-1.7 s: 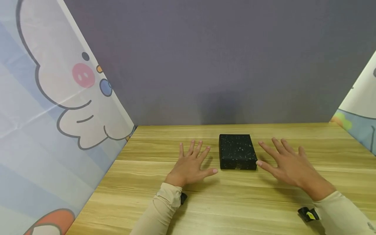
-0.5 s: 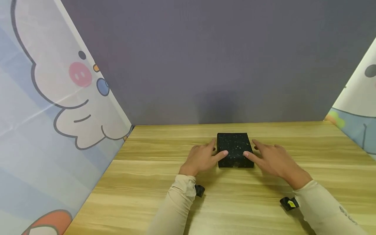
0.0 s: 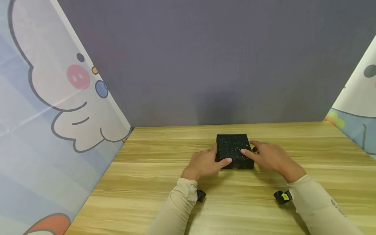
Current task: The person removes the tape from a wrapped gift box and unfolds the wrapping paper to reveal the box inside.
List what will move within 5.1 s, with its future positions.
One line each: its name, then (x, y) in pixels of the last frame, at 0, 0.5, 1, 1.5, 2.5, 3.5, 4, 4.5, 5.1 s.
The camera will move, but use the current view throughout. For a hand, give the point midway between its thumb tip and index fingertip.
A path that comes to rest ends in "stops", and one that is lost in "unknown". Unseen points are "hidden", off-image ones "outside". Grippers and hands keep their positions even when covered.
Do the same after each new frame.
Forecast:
gift box wrapped in black speckled paper: (234, 151) (235, 151) (234, 150) (235, 145) (235, 144) (232, 146) (233, 146) (234, 145) (237, 144)
left hand: (224, 152) (225, 153) (225, 153) (223, 147) (221, 145) (218, 144) (219, 146) (221, 147) (224, 147)
right hand: (248, 148) (248, 149) (248, 147) (250, 145) (253, 138) (251, 141) (251, 142) (257, 138) (260, 137)

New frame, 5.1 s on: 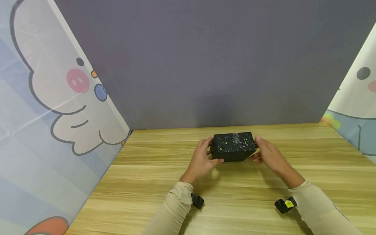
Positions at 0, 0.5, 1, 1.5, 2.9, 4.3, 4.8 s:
gift box wrapped in black speckled paper: (233, 146) (235, 151) (234, 151) (233, 150) (233, 153) (235, 160) (235, 161)
left hand: (220, 150) (223, 152) (218, 151) (223, 152) (226, 160) (228, 168) (227, 169)
right hand: (256, 140) (253, 143) (251, 141) (251, 141) (249, 146) (244, 150) (245, 153)

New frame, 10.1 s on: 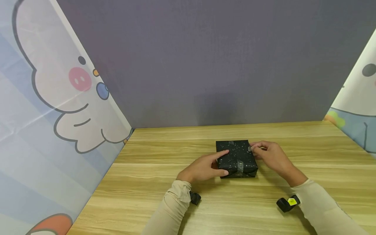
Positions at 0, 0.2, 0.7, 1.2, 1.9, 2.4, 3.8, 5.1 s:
right hand: (255, 151) (255, 151) (257, 151) (259, 151) (262, 151) (259, 157) (258, 148) (245, 156)

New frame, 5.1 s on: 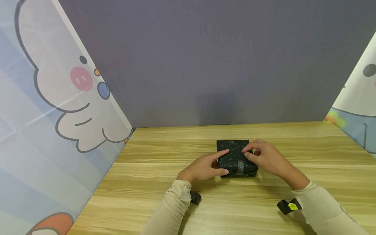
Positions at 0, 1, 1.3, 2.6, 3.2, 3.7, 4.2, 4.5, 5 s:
right hand: (246, 156) (243, 166) (243, 167) (246, 170) (248, 174) (248, 175) (248, 174) (244, 169) (246, 159)

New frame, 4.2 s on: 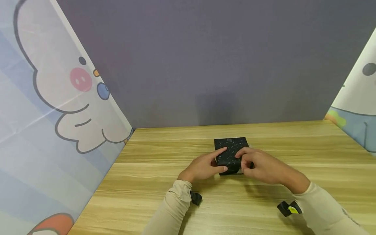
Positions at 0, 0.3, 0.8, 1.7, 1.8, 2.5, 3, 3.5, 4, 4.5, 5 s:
gift box wrapped in black speckled paper: (232, 155) (233, 157) (235, 158) (236, 164) (236, 164) (232, 160) stops
left hand: (229, 160) (228, 160) (228, 160) (224, 160) (222, 159) (223, 155) (225, 156) stops
right hand: (247, 174) (243, 169) (245, 159) (249, 155) (249, 156) (249, 157) (247, 155) (245, 157) (247, 156) stops

